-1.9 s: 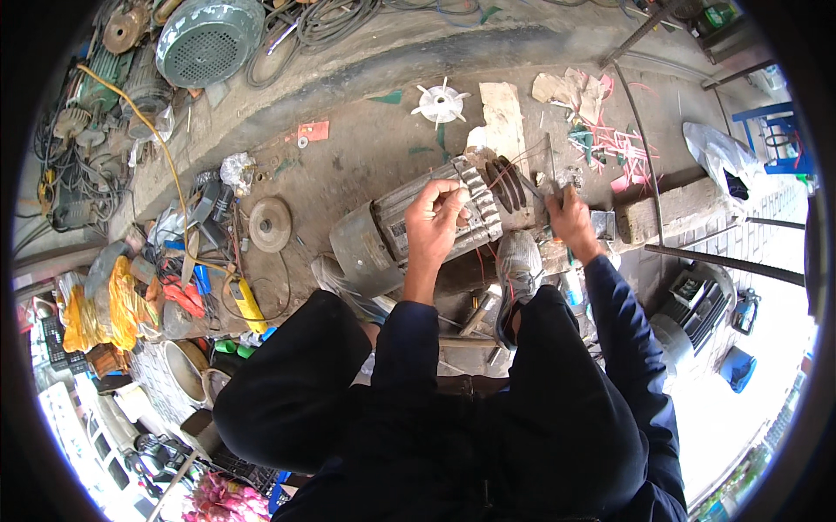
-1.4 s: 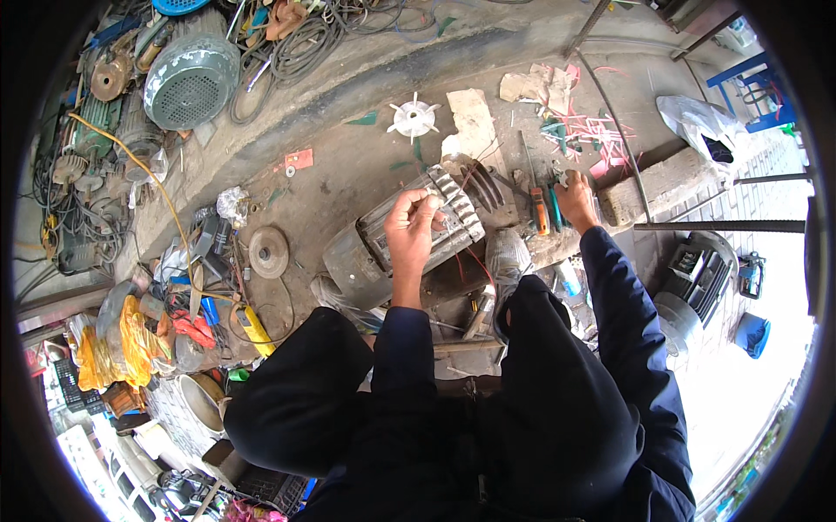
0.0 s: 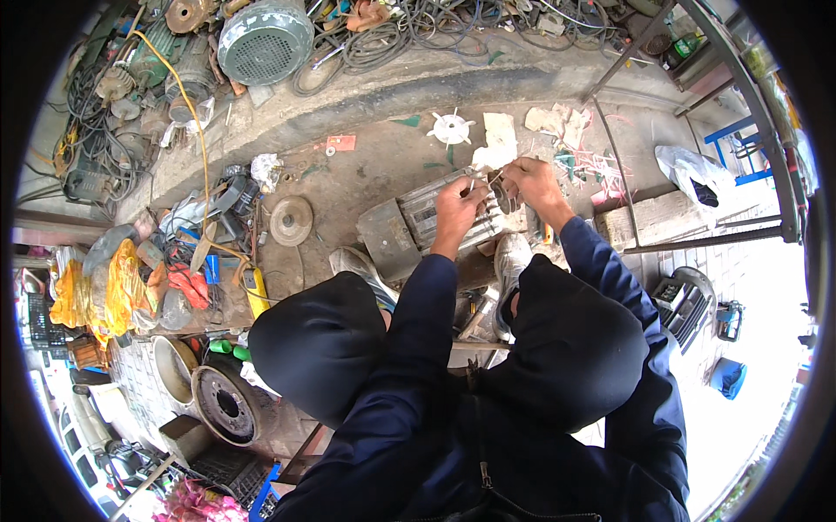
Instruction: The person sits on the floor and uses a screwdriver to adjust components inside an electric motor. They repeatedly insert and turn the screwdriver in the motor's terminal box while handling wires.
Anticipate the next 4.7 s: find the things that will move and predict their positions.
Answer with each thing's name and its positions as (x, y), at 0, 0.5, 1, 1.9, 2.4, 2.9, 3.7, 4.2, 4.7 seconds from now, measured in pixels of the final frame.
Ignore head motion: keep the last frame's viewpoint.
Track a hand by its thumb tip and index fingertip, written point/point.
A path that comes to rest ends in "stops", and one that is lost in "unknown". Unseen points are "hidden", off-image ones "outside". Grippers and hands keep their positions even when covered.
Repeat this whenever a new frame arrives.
thin wire with red sleeving: (491, 180) (496, 178) (475, 190) (464, 186) (476, 185) (487, 195) (492, 184) (490, 196) (488, 187)
left hand: (486, 190)/(485, 189) (485, 188)/(483, 187) (472, 190)/(472, 192) (464, 192)/(463, 193) (462, 197)/(464, 191) (481, 197)/(482, 197) stops
right hand: (507, 169)/(503, 176) (508, 181)/(508, 180) (478, 192)/(491, 193) (470, 196)/(474, 189) (496, 197)/(484, 185) (496, 192)/(500, 196) (503, 187)/(506, 186) (494, 193)/(499, 200) (498, 196)/(498, 191)

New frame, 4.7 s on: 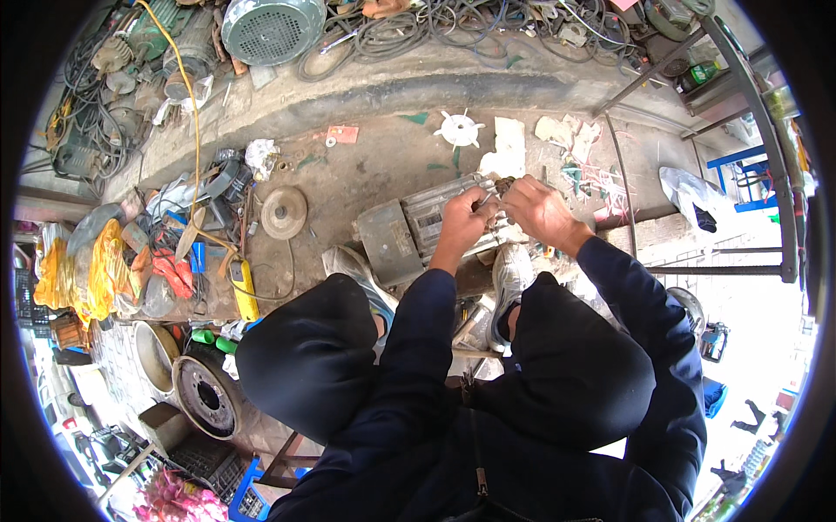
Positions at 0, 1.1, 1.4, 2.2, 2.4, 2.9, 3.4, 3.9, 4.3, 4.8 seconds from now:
thin wire with red sleeving: (496, 196) (502, 190) (497, 195) (495, 195) (496, 192) (502, 191) (494, 189) (493, 187) (506, 188) (479, 217)
left hand: (495, 205)/(495, 205) (496, 206)/(496, 205) (496, 203)/(497, 204) (496, 203)/(496, 204) (495, 201)/(495, 203) (488, 196)/(489, 192) (492, 195)/(492, 193) (490, 193)/(492, 194) (484, 195)/(488, 192) (463, 194)/(467, 189)
right hand: (507, 207)/(507, 201) (520, 191)/(523, 193) (508, 204)/(511, 199) (508, 205)/(507, 200) (504, 194)/(506, 203) (513, 190)/(522, 191) (502, 187)/(503, 186) (502, 185)/(502, 185) (545, 168)/(541, 168) (586, 263)/(581, 264)

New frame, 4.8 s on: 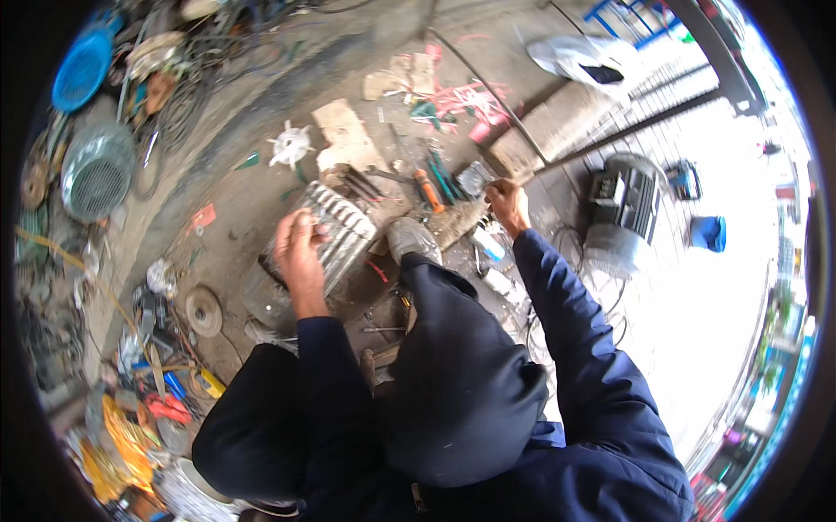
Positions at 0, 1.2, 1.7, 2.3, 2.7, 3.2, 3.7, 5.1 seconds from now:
thin wire with red sleeving: (332, 227) hidden hidden hidden hidden hidden hidden (337, 174)
left hand: (303, 218)/(306, 209) (302, 215)/(305, 212) (304, 213)/(307, 211) (306, 217)/(306, 217) (302, 221)/(305, 222) (304, 225)/(307, 226) (306, 223)/(306, 222) (329, 181)/(331, 175)
right hand: (491, 190)/(488, 193) (520, 288)/(518, 288) (513, 290)/(512, 290) unknown

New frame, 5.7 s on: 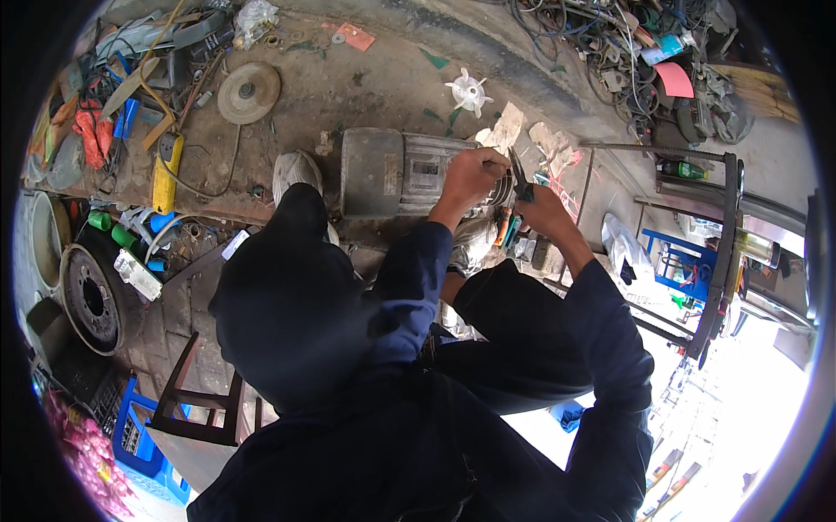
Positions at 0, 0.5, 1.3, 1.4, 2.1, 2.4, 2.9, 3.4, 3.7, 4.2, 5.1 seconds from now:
green-handled scissors: (521, 183) (517, 178) (514, 178) (514, 178) (514, 177) (515, 177) (517, 170) (556, 145) (547, 171) (506, 195) (546, 205)
left hand: (503, 168)/(505, 164) (502, 170)/(505, 167) (501, 168)/(503, 165) (502, 168)/(503, 165) (503, 169)/(503, 165) (502, 169)/(504, 165) (501, 166)/(500, 163) (496, 175)/(497, 168) (490, 178)/(491, 171) (485, 174)/(484, 168) (492, 169)/(493, 167)
right hand: (520, 205)/(521, 206) (513, 194)/(523, 195) (512, 196)/(525, 191) (511, 196)/(525, 192) (512, 197)/(525, 192) (513, 195)/(526, 190) (520, 185)/(534, 182) (555, 160)/(566, 155) (546, 183)/(550, 179) (503, 210)/(510, 207) (546, 219)/(554, 212)

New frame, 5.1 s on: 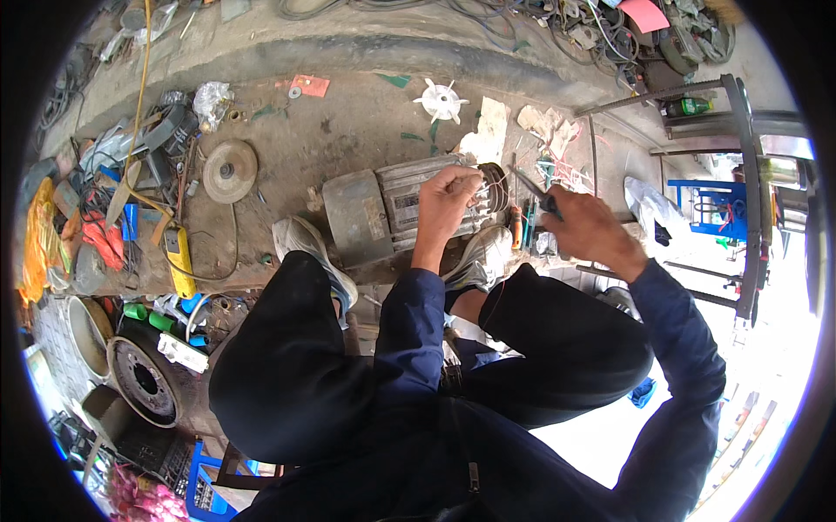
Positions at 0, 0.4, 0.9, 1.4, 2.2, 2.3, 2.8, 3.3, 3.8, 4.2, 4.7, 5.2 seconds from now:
green-handled scissors: (545, 200) (516, 201) (519, 200) (518, 199) (497, 217) (498, 217) (488, 216) (489, 216) (487, 214) (484, 216) (647, 196) (566, 260)
thin wire with red sleeving: (492, 184) (492, 182) (491, 182) (491, 181) (478, 179) (476, 180) (454, 179) (451, 181) (450, 180) (451, 181) (468, 184) (459, 205)
left hand: (479, 178)/(480, 175) (481, 178)/(481, 177) (482, 177)/(483, 176) (481, 178)/(482, 178) (469, 181)/(471, 177) (466, 180)/(469, 177) (446, 181)/(449, 180) (444, 183)/(445, 180) (447, 181)/(449, 179) (446, 181)/(450, 181) (451, 179)/(451, 174) (451, 203)/(447, 198)
right hand: (548, 215)/(556, 204) (521, 219)/(531, 208) (523, 217)/(534, 207) (527, 217)/(535, 205) (489, 232)/(490, 246) (490, 233)/(488, 247) (482, 231)/(478, 242) (483, 223)/(477, 242) (479, 222)/(481, 245) (476, 228)/(481, 246) (630, 211)/(615, 209) (546, 259)/(543, 257)

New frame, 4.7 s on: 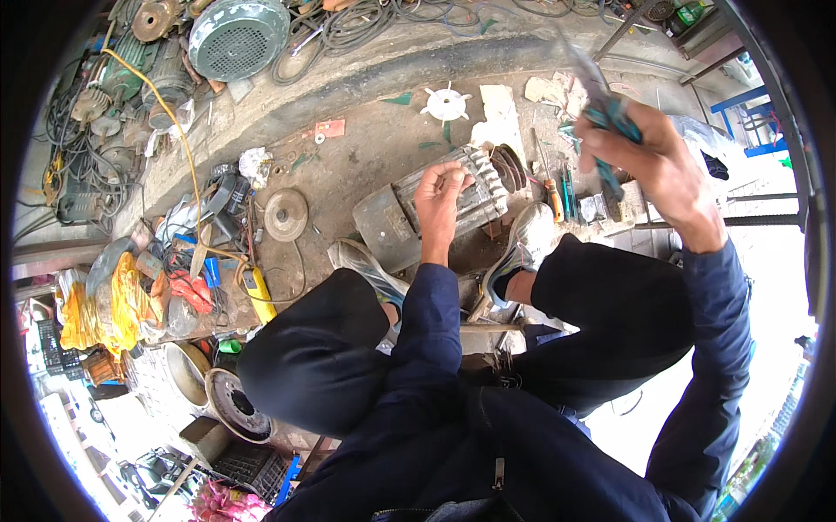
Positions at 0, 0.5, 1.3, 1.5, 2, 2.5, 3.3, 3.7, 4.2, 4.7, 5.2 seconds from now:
green-handled scissors: (605, 112) (588, 217) (501, 228) (504, 228) (508, 220) (508, 220) (505, 208) (502, 200) stops
thin wire with red sleeving: (475, 171) (475, 193) (493, 188) (498, 186) (505, 182) stops
left hand: (457, 171)/(457, 166) (466, 192)/(463, 190) (484, 195)/(482, 184) (489, 190)/(486, 183) (496, 190)/(491, 181) (496, 188)/(490, 179) (492, 189)/(490, 181) stops
right hand: (585, 135)/(581, 142) (565, 220)/(564, 220) (499, 247)/(509, 232) (502, 242)/(511, 232) (501, 232)/(513, 225) (501, 232)/(514, 226) (497, 217)/(511, 216) (494, 211)/(511, 207) stops

